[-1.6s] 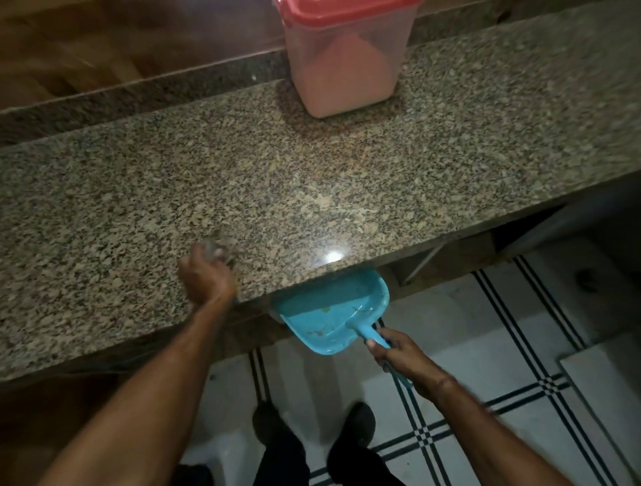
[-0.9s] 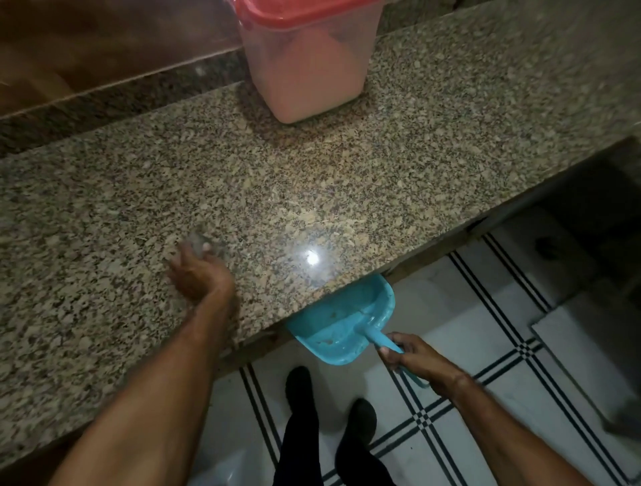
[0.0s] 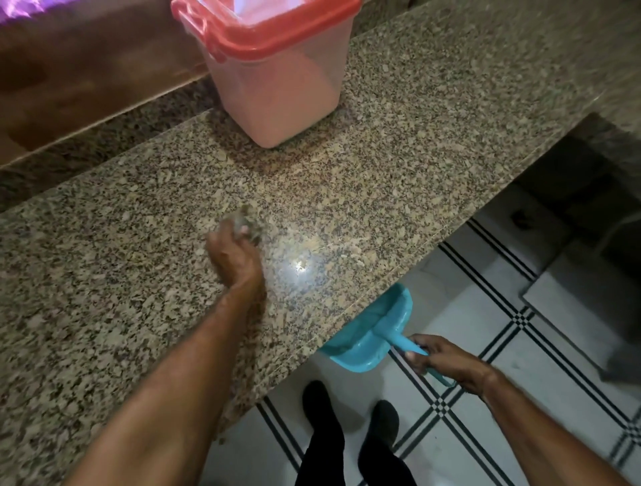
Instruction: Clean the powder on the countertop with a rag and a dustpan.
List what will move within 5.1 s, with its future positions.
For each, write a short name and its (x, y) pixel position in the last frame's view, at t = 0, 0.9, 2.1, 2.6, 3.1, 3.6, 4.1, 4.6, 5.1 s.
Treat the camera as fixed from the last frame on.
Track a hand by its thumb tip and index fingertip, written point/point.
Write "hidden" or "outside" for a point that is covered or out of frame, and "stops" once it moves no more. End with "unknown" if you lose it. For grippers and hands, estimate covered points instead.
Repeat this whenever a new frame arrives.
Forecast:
blue plastic dustpan: (373, 333) (384, 325) (404, 315) (430, 300) (439, 298) (431, 300) (434, 307) (438, 305) (431, 306)
folded grey rag: (245, 225) (337, 227) (363, 245) (365, 256) (341, 233) (384, 236) (422, 253) (437, 263) (388, 251)
left hand: (242, 229)/(235, 225) (340, 217)/(346, 223) (357, 246)/(351, 245) (361, 257)/(354, 256) (337, 232)/(334, 231) (377, 229)/(376, 229) (421, 250)/(410, 240) (437, 264)/(431, 269) (385, 249)/(378, 242)
right hand: (404, 354)/(402, 354) (415, 353)/(413, 353) (439, 345)/(435, 345) (474, 329)/(469, 332) (486, 324)/(482, 325) (481, 326)/(475, 327) (474, 331)/(468, 331) stops

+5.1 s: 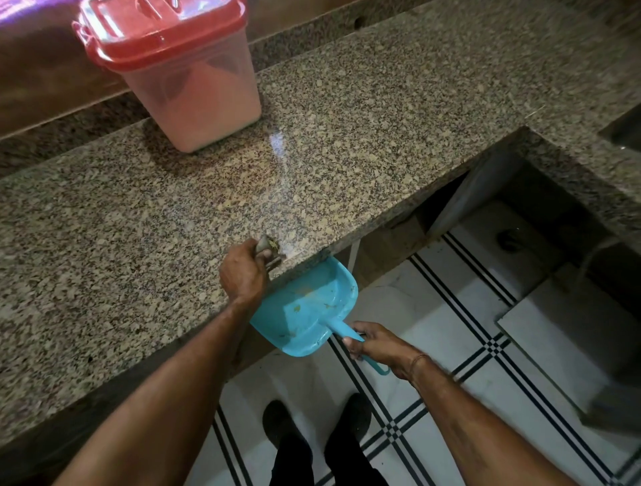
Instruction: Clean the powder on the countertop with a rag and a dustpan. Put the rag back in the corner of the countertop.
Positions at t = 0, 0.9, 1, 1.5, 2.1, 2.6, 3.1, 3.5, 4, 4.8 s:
blue plastic dustpan: (309, 310) (308, 309) (309, 308) (309, 309) (302, 337) (207, 439) outside outside outside outside
folded grey rag: (268, 252) (300, 249) (296, 253) (292, 241) (290, 327) outside outside outside outside outside
left hand: (262, 249)/(261, 243) (299, 247)/(293, 256) (292, 254)/(286, 260) (292, 243)/(291, 246) (282, 323)/(280, 321) outside outside outside outside outside
right hand: (343, 338)/(340, 338) (343, 344)/(340, 345) (340, 346)/(337, 345) (335, 346)/(332, 344) (321, 388)/(318, 388) outside outside outside outside outside

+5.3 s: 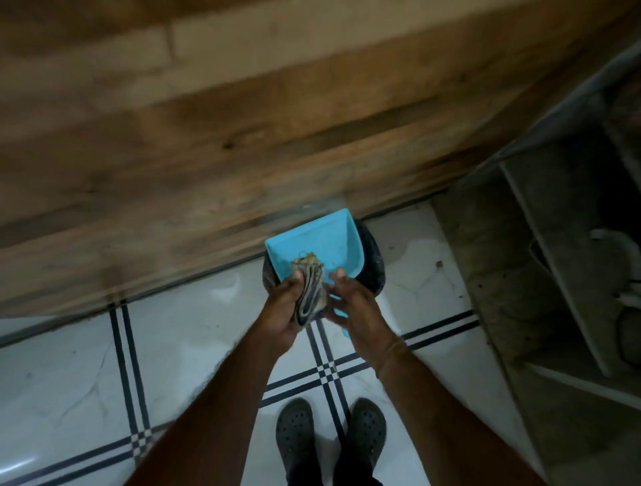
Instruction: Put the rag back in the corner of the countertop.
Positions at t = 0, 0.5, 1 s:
folded grey rag: (309, 287) outside hidden
right hand: (336, 278)/(325, 280) outside unknown

